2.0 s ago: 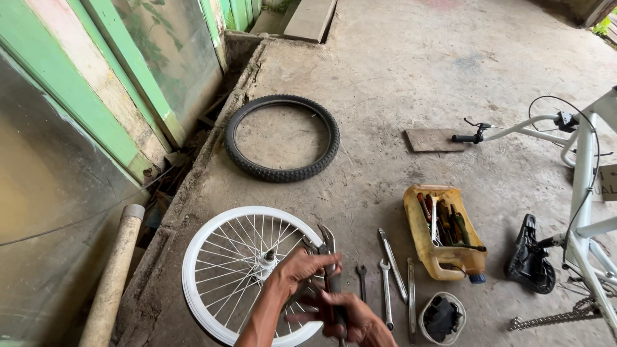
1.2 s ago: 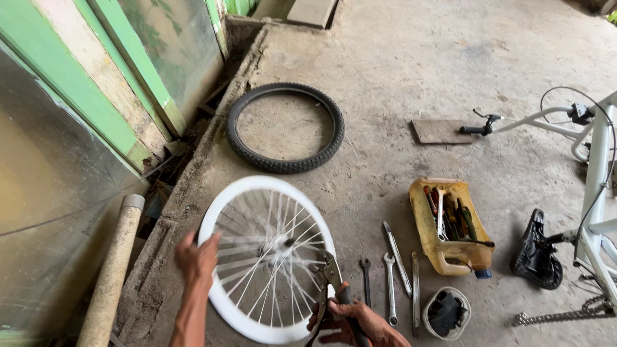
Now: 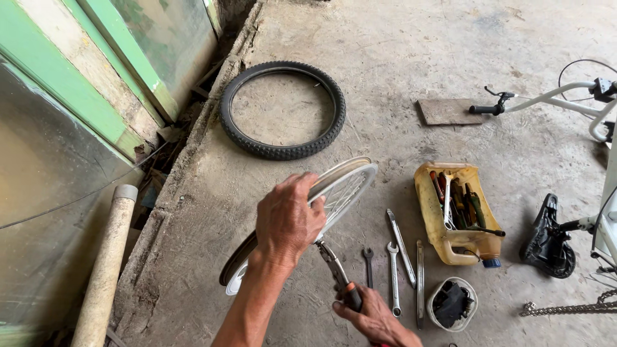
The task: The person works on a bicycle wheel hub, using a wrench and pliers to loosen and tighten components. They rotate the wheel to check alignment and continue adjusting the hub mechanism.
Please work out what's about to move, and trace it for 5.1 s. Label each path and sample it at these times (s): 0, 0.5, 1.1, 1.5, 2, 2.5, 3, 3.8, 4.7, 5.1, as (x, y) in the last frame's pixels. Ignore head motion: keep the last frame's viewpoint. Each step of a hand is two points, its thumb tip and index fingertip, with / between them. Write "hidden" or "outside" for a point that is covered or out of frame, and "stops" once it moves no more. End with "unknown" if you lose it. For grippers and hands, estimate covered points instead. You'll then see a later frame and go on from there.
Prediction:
white spoked bicycle wheel: (301, 227) (307, 221) (302, 221) (301, 222) (301, 221) (299, 220) (298, 219) (307, 221) (305, 222) (320, 207)
locking pliers: (342, 280) (353, 272) (351, 274) (352, 275) (353, 274) (358, 277) (355, 280) (356, 286) (352, 285) (337, 301)
left hand: (320, 197)/(314, 179) (338, 193)/(333, 175) (339, 194)/(332, 179) (337, 192)/(332, 174) (334, 190)/(332, 173) (349, 191)/(341, 180) (344, 188)/(336, 177) (354, 196)/(350, 186) (350, 193)/(349, 182) (362, 224)/(349, 220)
right hand: (334, 309)/(342, 305) (347, 295)/(357, 295) (344, 295)/(361, 299) (343, 296)/(348, 290) (342, 295)/(348, 289) (346, 294)/(349, 286) (343, 296)/(343, 290) (343, 303)/(338, 293) (338, 301)/(336, 293) (322, 300)/(324, 304)

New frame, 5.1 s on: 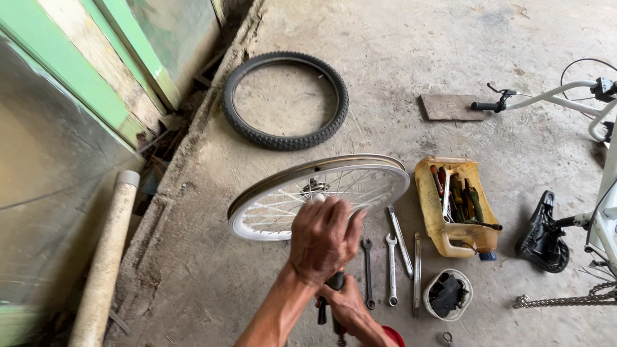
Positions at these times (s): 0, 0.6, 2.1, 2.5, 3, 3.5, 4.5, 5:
white spoked bicycle wheel: (318, 197) (317, 190) (275, 248) (270, 255) (271, 258) (272, 255) (302, 249) (300, 249)
locking pliers: (333, 289) (302, 252) (247, 270) (247, 273) (247, 279) (249, 277) (258, 257) (256, 259)
dark steel wrench: (368, 274) (368, 274) (368, 274) (354, 265) (338, 253) (361, 257) (355, 242) (351, 239)
left hand: (360, 213)/(347, 209) (314, 260)/(303, 266) (248, 272)/(250, 264) (248, 274)/(251, 258) (249, 274)/(248, 263) (250, 274)/(246, 269) (265, 255)/(257, 255) (265, 257)/(253, 259)
right hand: (317, 288)/(320, 292) (291, 261)/(290, 265) (383, 281)/(387, 275) (365, 266)/(360, 273) (350, 252)/(344, 254) (361, 254)/(361, 267) (347, 240)/(342, 235) (344, 236)/(341, 234)

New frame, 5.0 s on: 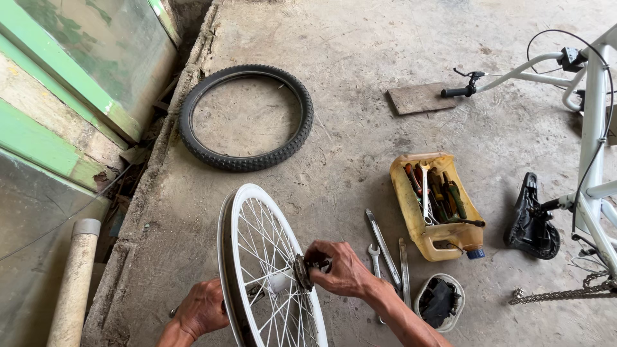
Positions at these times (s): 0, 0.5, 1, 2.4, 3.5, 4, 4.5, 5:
white spoked bicycle wheel: (276, 281) (277, 279) (276, 278) (303, 269) (280, 272) stops
locking pliers: (228, 301) (228, 301) (227, 299) (241, 284) (233, 294) stops
dark steel wrench: (324, 267) (323, 266) hidden (360, 288) hidden hidden hidden hidden
left hand: (238, 297)/(225, 302) (239, 298)/(226, 301) (240, 297)/(225, 300) (238, 284)/(239, 284) (238, 293)/(242, 285) (238, 292)/(240, 289) (236, 294)/(244, 283) (238, 292)/(232, 296)
right hand: (311, 269)/(310, 265) (312, 271)/(309, 259) (316, 263)/(322, 266) (328, 253)/(328, 257) (314, 257)/(321, 267) (314, 256)/(317, 266) (318, 263)/(317, 265) (316, 256)/(316, 263)

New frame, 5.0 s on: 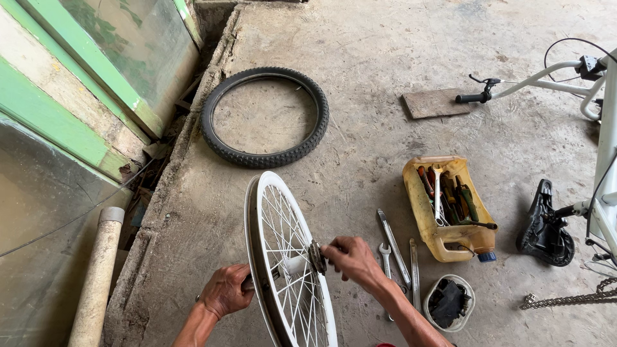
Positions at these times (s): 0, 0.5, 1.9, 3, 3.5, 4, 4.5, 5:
white spoked bicycle wheel: (292, 265) (294, 267) (285, 275) stops
dark steel wrench: hidden hidden (371, 275) (342, 288) (341, 284) (338, 277) (340, 273) (341, 267)
left hand: (254, 281)/(248, 284) (256, 282)/(256, 278) (247, 283)/(248, 290) (248, 281)/(248, 291) (250, 285)/(252, 281) (253, 296)/(252, 281) (253, 297)/(252, 280) (256, 309)/(256, 277)
right hand: (329, 249)/(329, 256) (328, 253)/(330, 256) (371, 277)/(373, 273) (340, 289)/(336, 275) (336, 285)/(333, 276) (335, 278)/(331, 271) (334, 271)/(330, 265) (331, 264)/(330, 264)

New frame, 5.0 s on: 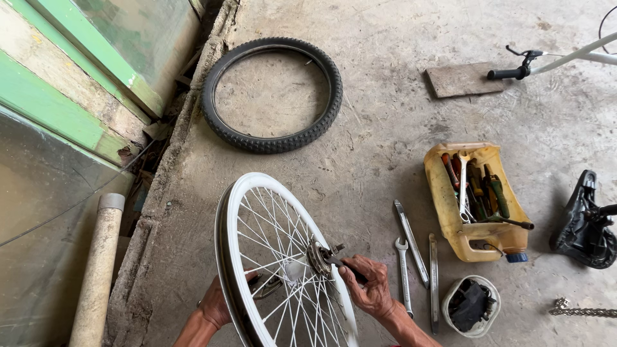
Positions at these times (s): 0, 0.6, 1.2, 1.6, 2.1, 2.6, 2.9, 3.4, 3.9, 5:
white spoked bicycle wheel: (288, 270) (300, 282) (297, 281) (299, 278) (300, 279) (315, 287) (314, 285) (317, 282) (346, 263) (350, 250)
locking pliers: (254, 288) (262, 302) (260, 299) (262, 298) (264, 299) (279, 308) (280, 303) (266, 313) (269, 302) outside
dark steel wrench: (351, 270) (358, 273) (358, 277) (359, 271) (360, 271) (371, 269) (379, 271) (390, 285) (404, 303) (404, 303)
left hand: (258, 308)/(259, 273) (262, 304)/(268, 299) (262, 303)/(261, 299) (264, 291)/(263, 303) (270, 297)/(270, 305) (281, 312)/(282, 299) (281, 312)/(281, 301) (271, 309)/(268, 311) (268, 301)/(266, 307) (320, 250)/(323, 246)
right hand: (340, 268)/(339, 266) (347, 267)/(347, 266) (350, 275)/(352, 271) (349, 270)/(350, 267) (350, 267)/(350, 264) (358, 269)/(361, 267) (367, 262)/(367, 264) (368, 270)/(358, 250) (387, 247)/(379, 239) (399, 254)/(389, 254)

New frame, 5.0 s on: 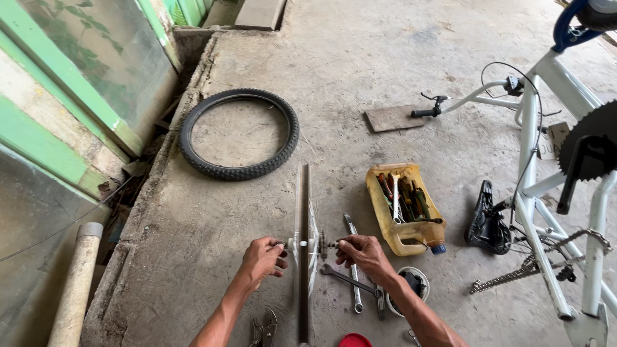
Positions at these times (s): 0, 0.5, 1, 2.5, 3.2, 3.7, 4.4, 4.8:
white spoked bicycle wheel: (306, 246) (282, 254) (299, 257) (307, 252) (304, 255) (303, 256) (299, 253) (291, 249)
left hand: (281, 247)/(284, 246) (263, 250)/(267, 253) (276, 254)/(278, 264) (285, 254)/(287, 252) (284, 253)/(287, 253) (283, 252)/(286, 253) (281, 248)/(285, 252) (275, 247)/(279, 251)
right hand: (342, 243)/(336, 246) (327, 247)/(322, 250) (336, 245)/(335, 257) (339, 238)/(337, 248) (341, 249)/(339, 249) (341, 240)/(347, 263) (338, 243)/(341, 258) (333, 245)/(338, 259)

